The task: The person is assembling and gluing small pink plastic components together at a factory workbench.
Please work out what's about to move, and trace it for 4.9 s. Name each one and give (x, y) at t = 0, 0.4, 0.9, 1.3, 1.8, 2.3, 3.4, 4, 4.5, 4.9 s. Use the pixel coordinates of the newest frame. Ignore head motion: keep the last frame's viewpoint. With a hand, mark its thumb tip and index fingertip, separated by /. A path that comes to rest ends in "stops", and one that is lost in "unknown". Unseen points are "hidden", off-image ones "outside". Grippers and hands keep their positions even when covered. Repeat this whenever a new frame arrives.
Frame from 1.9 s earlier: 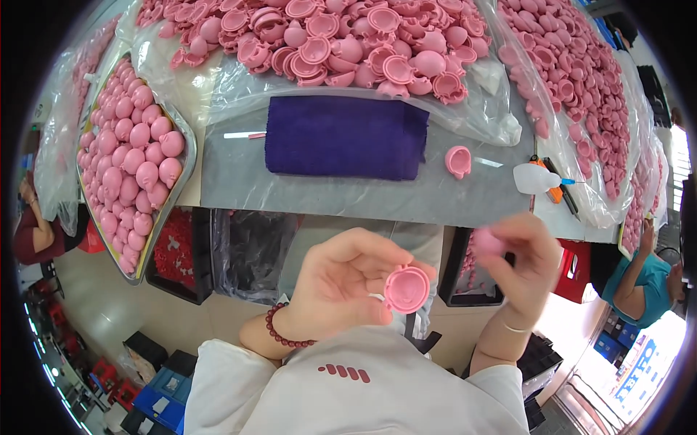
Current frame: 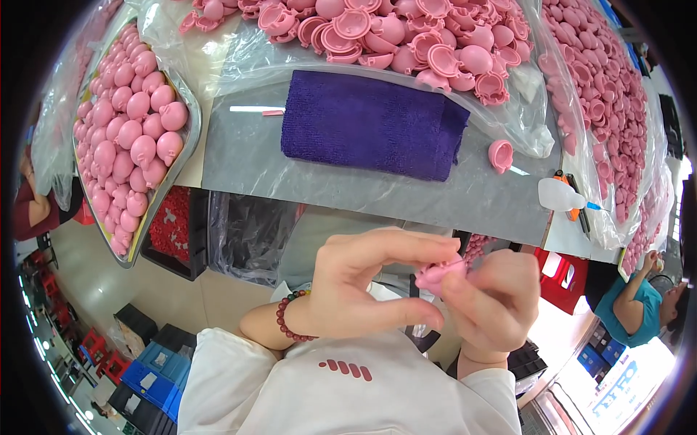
pink plastic half-shell with inner rim: (438, 272) (438, 278) (432, 301) (449, 307) (433, 335) (429, 343) (424, 342) (426, 348) (440, 336) (434, 332)
pink plastic domed half-shell: (441, 279) (440, 288) (434, 310) (449, 316) (434, 344) (429, 350) (425, 348) (427, 354) (442, 344) (435, 342)
left hand: (433, 314)/(445, 251) (438, 317)/(449, 255) (426, 336)/(446, 283) (418, 294)/(460, 289) (453, 392)/(476, 290) (453, 400)/(463, 302) (443, 394)/(459, 309) (448, 378)/(468, 317) (412, 388)/(469, 295) (427, 395)/(481, 297)
right hand: (436, 293)/(443, 279) (422, 353)/(480, 226) (389, 353)/(420, 243) (413, 359)/(443, 291) (413, 364)/(436, 324) (409, 384)/(413, 332) (412, 385)/(422, 333) (418, 391)/(426, 340) (432, 388)/(445, 330) (428, 379)/(435, 312)

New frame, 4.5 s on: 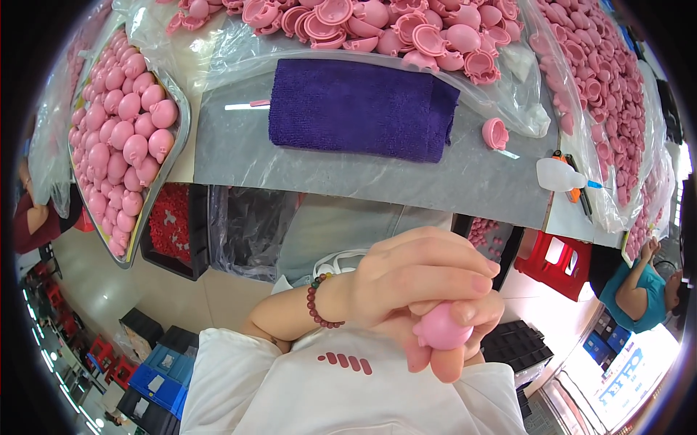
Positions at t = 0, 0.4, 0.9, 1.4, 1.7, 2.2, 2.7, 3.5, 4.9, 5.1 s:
pink plastic half-shell with inner rim: (442, 323) (435, 319) (433, 318) (425, 330) (425, 334) (459, 288) (452, 294) (451, 295) (422, 284) (422, 305)
pink plastic domed half-shell: (444, 331) (437, 329) (434, 326) (426, 335) (426, 339) (460, 294) (454, 301) (454, 299) (423, 290) (423, 313)
left hand: (415, 379)/(470, 278) (432, 386)/(484, 280) (475, 349)/(476, 294) (461, 342)/(471, 311) (461, 350)/(474, 317) (452, 353)/(471, 238) (445, 324)/(463, 270) (440, 297)/(450, 286) (438, 332)/(458, 269) (422, 362)/(452, 294)
right hand: (437, 378)/(447, 316) (431, 369)/(436, 297) (424, 344)/(409, 295) (434, 336)/(418, 284) (440, 340)/(421, 285) (499, 315)/(464, 241) (406, 326)/(455, 267) (429, 329)/(437, 264) (416, 309)/(463, 262) (427, 371)/(487, 245)

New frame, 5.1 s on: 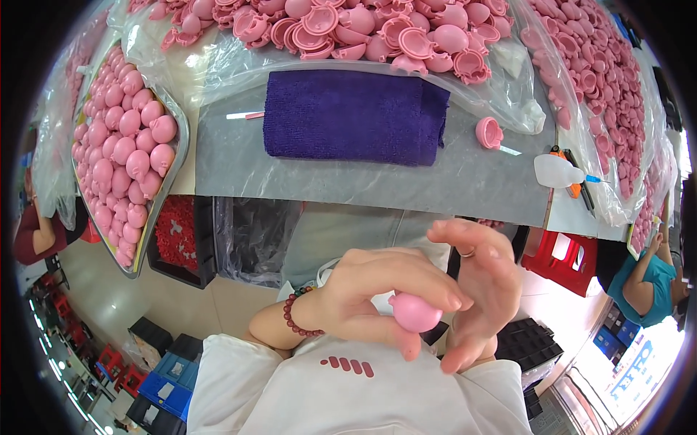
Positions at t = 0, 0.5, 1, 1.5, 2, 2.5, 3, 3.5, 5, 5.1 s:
pink plastic half-shell with inner rim: (416, 308) (427, 313) (430, 319) (431, 318) (389, 285) (400, 308) (438, 304) (423, 311) (430, 299) (434, 303)
pink plastic domed half-shell: (417, 315) (428, 319) (431, 323) (432, 323) (390, 298) (401, 316) (439, 312) (422, 319) (432, 303) (436, 307)
left hand: (415, 365)/(446, 297) (433, 353)/(452, 307) (441, 335)/(451, 311) (440, 332)/(450, 311) (416, 343)/(410, 277) (415, 363)/(417, 280) (408, 365)/(395, 286) (419, 392)/(409, 228) (462, 358)/(464, 258) (457, 368)/(464, 257)
right hand: (423, 373)/(479, 247) (382, 388)/(428, 246) (384, 367)/(406, 277) (393, 332)/(404, 274) (416, 342)/(454, 256) (442, 312)/(452, 269) (440, 357)/(417, 279) (418, 354)/(403, 302) (432, 314)/(398, 303) (429, 313)/(397, 305)

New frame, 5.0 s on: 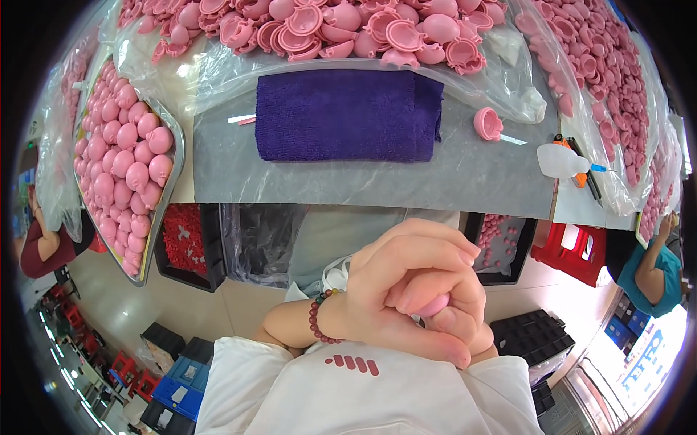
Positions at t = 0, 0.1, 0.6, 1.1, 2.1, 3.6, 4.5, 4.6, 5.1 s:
pink plastic half-shell with inner rim: (432, 303) (436, 308) (440, 299) (448, 265) (470, 232) (467, 246) (456, 233) (452, 230) (456, 224)
pink plastic domed half-shell: (435, 308) (438, 311) (442, 301) (449, 271) (469, 236) (468, 252) (457, 239) (451, 236) (455, 230)
left hand: (467, 362)/(466, 261) (462, 372)/(465, 260) (448, 380)/(457, 250) (394, 377)/(391, 236) (414, 302)/(407, 189) (453, 299)/(447, 230) (453, 297)/(451, 240) (447, 295)/(447, 238) (447, 291)/(452, 232)
right hand: (435, 318)/(399, 309) (432, 317)/(398, 311) (436, 307)/(406, 304) (400, 311)/(464, 250) (416, 247)/(488, 212) (458, 267)/(453, 222) (432, 237)/(457, 207) (433, 237)/(452, 205) (434, 233)/(459, 197)

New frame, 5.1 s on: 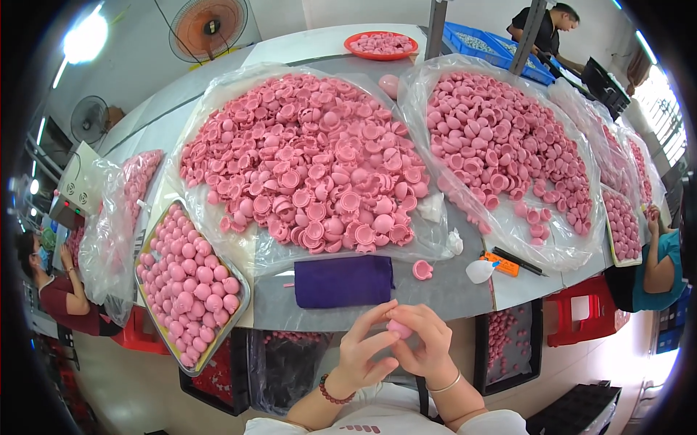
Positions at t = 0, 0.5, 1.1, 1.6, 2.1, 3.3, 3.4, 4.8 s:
pink plastic half-shell with inner rim: (400, 326) (383, 289) hidden hidden hidden hidden hidden hidden
pink plastic domed half-shell: (400, 330) (384, 292) hidden hidden hidden hidden hidden hidden
left hand: (400, 361)/(398, 331) (309, 328)/(283, 289) (267, 302)/(270, 285) (269, 293)/(277, 284) (281, 294)/(290, 310) (324, 333)/(298, 321) (332, 337)/(304, 325) (391, 359)/(360, 340)
right hand: (393, 335)/(396, 312) (377, 292)/(380, 264) (394, 34)/(393, 37) (395, 10)/(398, 12) (435, 291)/(429, 281) (609, 182)/(593, 187) (597, 213)/(580, 220) unknown

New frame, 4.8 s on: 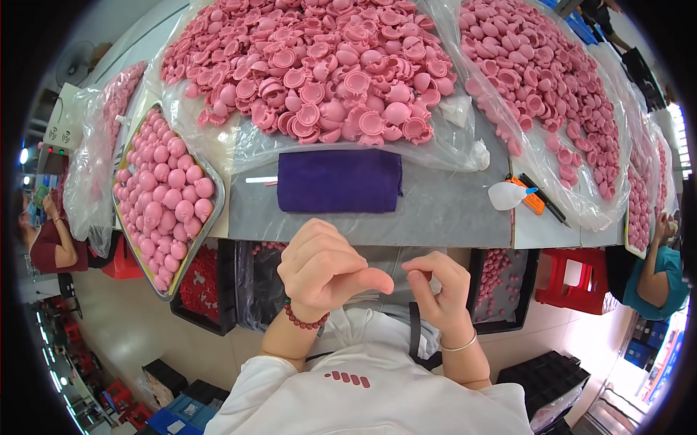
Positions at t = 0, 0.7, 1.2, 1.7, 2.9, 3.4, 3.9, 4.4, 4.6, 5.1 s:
left hand: (394, 292)/(356, 261) (439, 327)/(392, 297) (442, 323)/(397, 297) (441, 315)/(400, 297) (445, 318)/(404, 292) (445, 314)/(406, 291) (442, 317)/(407, 291) (439, 306)/(404, 287) (440, 305)/(404, 286) (439, 329)/(403, 283)

